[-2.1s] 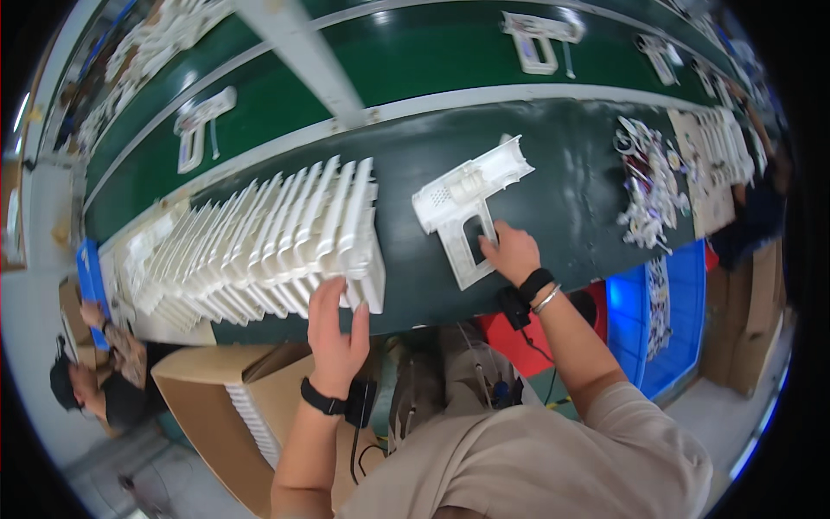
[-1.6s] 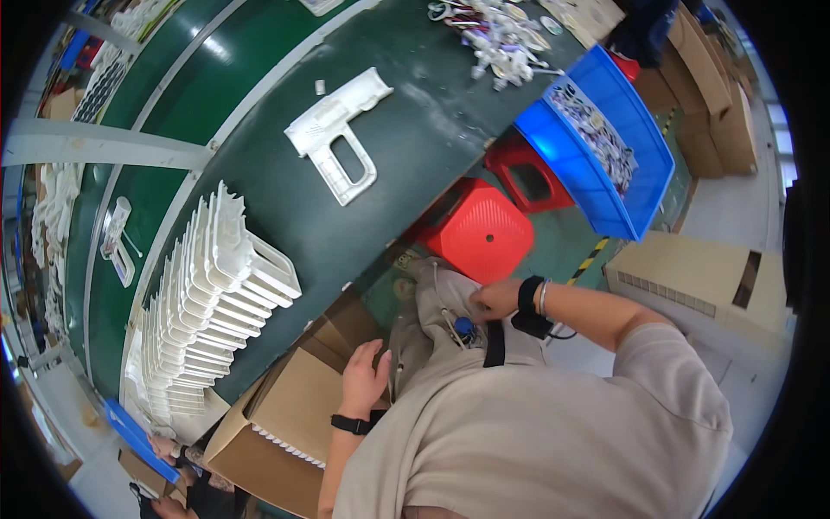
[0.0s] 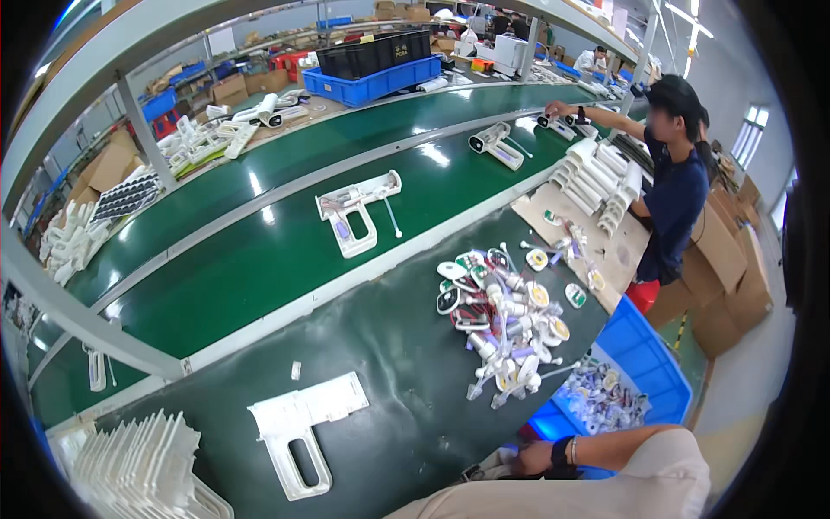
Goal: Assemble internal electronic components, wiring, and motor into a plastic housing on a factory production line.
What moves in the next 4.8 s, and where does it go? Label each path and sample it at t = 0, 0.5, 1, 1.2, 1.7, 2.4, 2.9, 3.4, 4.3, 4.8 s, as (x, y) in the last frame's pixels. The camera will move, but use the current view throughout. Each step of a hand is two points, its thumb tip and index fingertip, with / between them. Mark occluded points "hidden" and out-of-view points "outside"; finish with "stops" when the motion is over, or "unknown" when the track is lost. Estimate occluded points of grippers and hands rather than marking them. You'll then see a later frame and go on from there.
wired motor, battery and circuit board assembly: hidden hidden hidden hidden hidden hidden hidden hidden (477, 312) (563, 298)
left hand: (361, 472)/(358, 473) outside outside outside outside outside/(378, 513) outside (396, 503)/(390, 488) (348, 486)/(325, 447) (554, 266)/(533, 228)
right hand: (510, 473)/(516, 471) (499, 461)/(497, 449) (522, 451)/(515, 446) (527, 476)/(518, 460) (506, 472)/(505, 464) (518, 508)/(515, 507) outside (521, 479)/(520, 479) (484, 311)/(487, 301) (629, 233)/(610, 213)

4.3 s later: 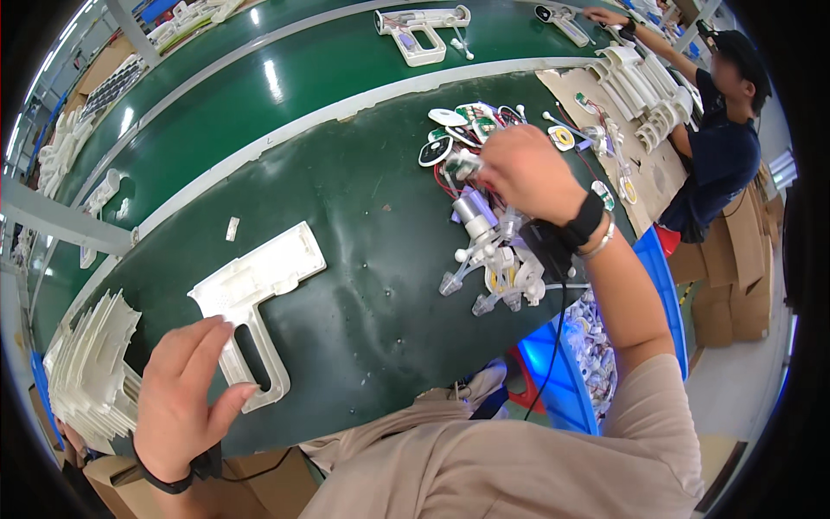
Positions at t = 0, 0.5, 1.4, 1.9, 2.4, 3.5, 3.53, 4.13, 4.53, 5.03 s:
white plastic gun-shaped housing half: (252, 285) (252, 285) (252, 285) (252, 285) (252, 285) (239, 318) (239, 318) (244, 319) (237, 323) (245, 321)
wired motor, battery and circuit board assembly: (475, 175) (609, 153) (274, 205) (229, 297) (262, 406) (247, 294) (247, 294) (252, 294) (242, 306) (259, 300)
left hand: (245, 388)/(218, 326) (599, 79)/(563, 27) (154, 49)/(202, 40) (136, 83)/(195, 105) (144, 466)/(137, 293) (204, 317)/(180, 296) (203, 316)/(178, 295) (212, 328)/(192, 296) (206, 327)/(184, 301) (237, 356)/(220, 336)
right hand: (485, 175)/(490, 163) (711, 91)/(683, 53) (341, 226)/(362, 186) (272, 322)/(305, 264) (257, 417)/(223, 308) (268, 302)/(268, 279) (266, 304)/(267, 282) (266, 308)/(265, 285) (261, 326)/(256, 304) (260, 359)/(247, 348)

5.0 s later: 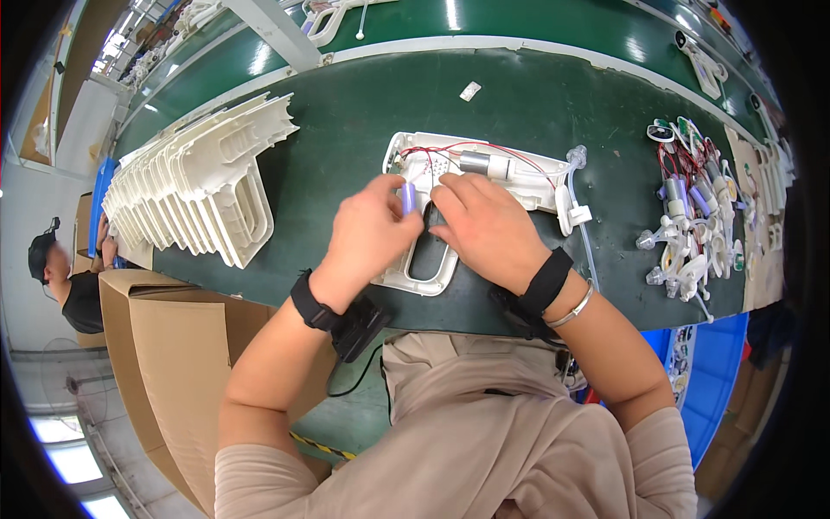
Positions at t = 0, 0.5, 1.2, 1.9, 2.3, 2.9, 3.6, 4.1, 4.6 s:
white plastic gun-shaped housing half: (451, 175) (444, 209) (447, 211) (443, 215) (451, 216) (478, 213) (467, 214) (470, 197) (471, 207)
wired motor, battery and circuit board assembly: (477, 163) (480, 164) (486, 170) (491, 170) (505, 170) (561, 194) (527, 207) (500, 194) (492, 190)
left hand: (410, 209)/(399, 181) (401, 240)/(403, 214) (403, 241)/(403, 232) (406, 247)/(410, 215) (410, 243)/(419, 215) (555, 156)/(536, 147) (551, 182)/(549, 181) (499, 182)/(496, 177) (479, 174)/(484, 131)
right hand: (444, 221)/(439, 203) (432, 193)/(425, 189) (429, 200)/(425, 199) (431, 206)/(434, 207) (435, 205)/(440, 202) (569, 228)/(591, 210) (567, 213)/(570, 183) (526, 197)/(528, 171) (526, 155)/(532, 150)

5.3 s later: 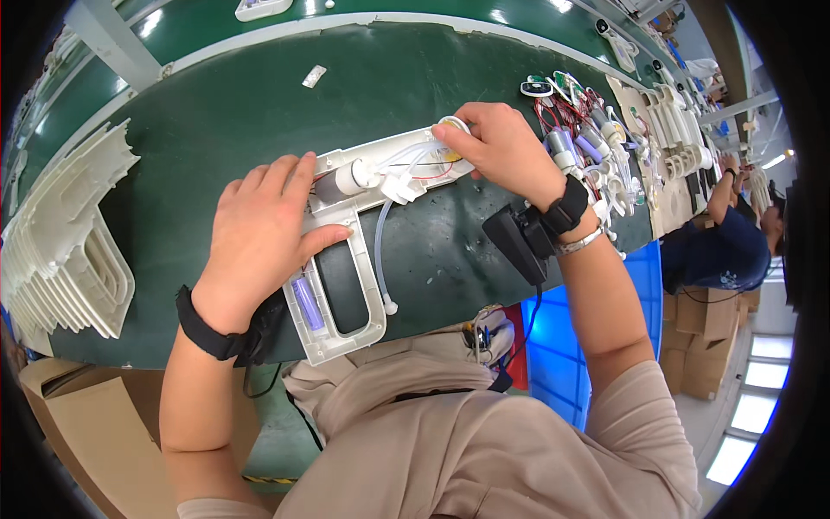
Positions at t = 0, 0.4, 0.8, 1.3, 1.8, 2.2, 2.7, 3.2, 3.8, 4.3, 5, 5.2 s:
white plastic gun-shaped housing half: (348, 208) (348, 203) (352, 209) (352, 224) (345, 228) (337, 231) (345, 225) (348, 227) (341, 241) (341, 237) (363, 235) (365, 228)
wired motor, battery and circuit board assembly: (345, 182) (349, 185) (349, 183) (358, 203) (354, 203) (416, 191) (396, 184) (394, 181) (342, 217) (333, 219) (371, 207) (374, 200)
left hand: (335, 235)/(310, 161) (338, 239)/(313, 161) (336, 241)/(317, 166) (345, 259)/(319, 181) (348, 251)/(324, 177) (403, 232)/(393, 190) (386, 243)/(388, 201) (389, 241)/(393, 195) (327, 256)/(309, 218) (329, 258)/(318, 254) (364, 228)/(356, 177) (360, 224)/(353, 176)
right hand: (435, 135)/(453, 143) (437, 138)/(464, 146) (429, 143)/(451, 153) (442, 170)/(467, 174) (415, 220)/(422, 181) (452, 186)/(441, 170) (442, 219)/(418, 192) (435, 222)/(414, 188) (387, 214)/(356, 188) (374, 219)/(358, 191) (404, 234)/(401, 226) (398, 233)/(397, 226)

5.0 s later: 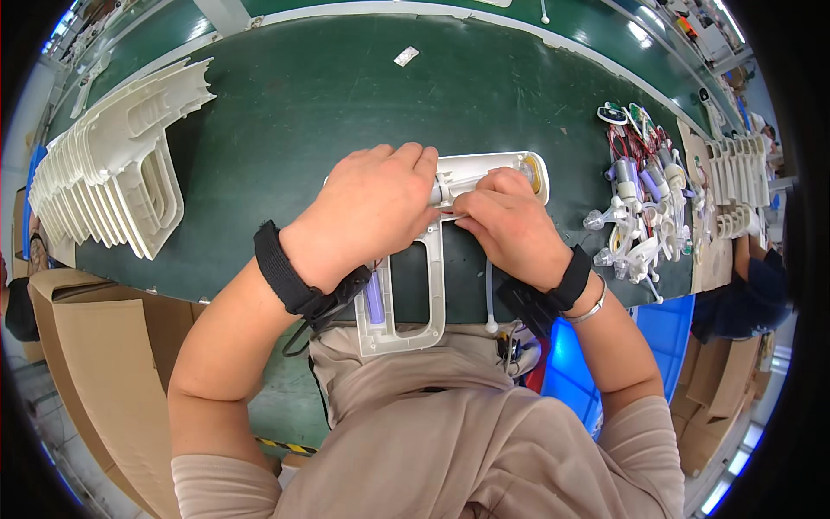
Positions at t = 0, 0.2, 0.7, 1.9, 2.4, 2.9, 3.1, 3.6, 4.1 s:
white plastic gun-shaped housing half: (425, 214) (429, 208) (442, 105) outside stops
wired motor, battery and circuit board assembly: (438, 189) (443, 184) (435, 94) outside stops
white plastic gun-shaped housing half: (162, 130) (162, 130) (162, 130) (185, 109) (507, 146) (521, 190) stops
wired motor, battery and circuit board assembly: hidden hidden (631, 169) (631, 169) (631, 169) (631, 169) (622, 143) (692, 173) (756, 207)
left hand: (425, 210)/(428, 159) (421, 205)/(425, 158) (413, 248)/(368, 168) (194, 135)/(175, 72) (367, 138)/(386, 66) (563, 118)/(596, 102) (575, 122)/(597, 110) (669, 103)/(656, 80) (720, 84)/(708, 48)
right hand: (462, 224)/(462, 216) (458, 222)/(458, 215) (454, 134)/(456, 128) (449, 167)/(454, 160) (610, 277)/(609, 257) (603, 152)/(612, 152) (582, 176)/(604, 161) (662, 199)/(668, 168) (689, 186)/(685, 180)

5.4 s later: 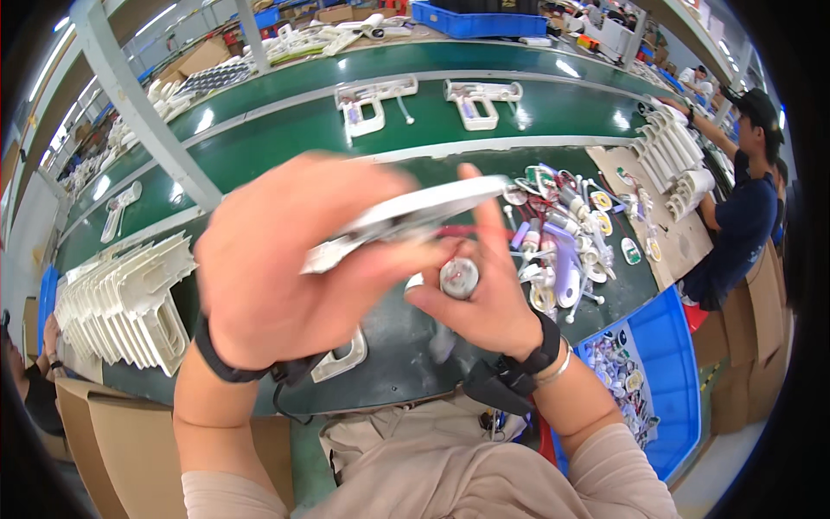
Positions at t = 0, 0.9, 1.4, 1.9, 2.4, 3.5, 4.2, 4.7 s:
white plastic gun-shaped housing half: (344, 340) (309, 297) (305, 302) (301, 297) (296, 308) stops
wired motor, battery and circuit board assembly: (458, 275) (320, 275) (309, 285) (308, 283) (303, 289) stops
left hand: (413, 256)/(376, 194) (276, 303)/(265, 281) (265, 317)/(253, 294) (263, 314)/(251, 293) (264, 317)/(251, 297) (257, 324)/(246, 301) stops
right hand: (405, 299)/(433, 188) (334, 285)/(342, 267) (322, 298)/(328, 276) (328, 293)/(325, 277) (315, 301)/(320, 279) stops

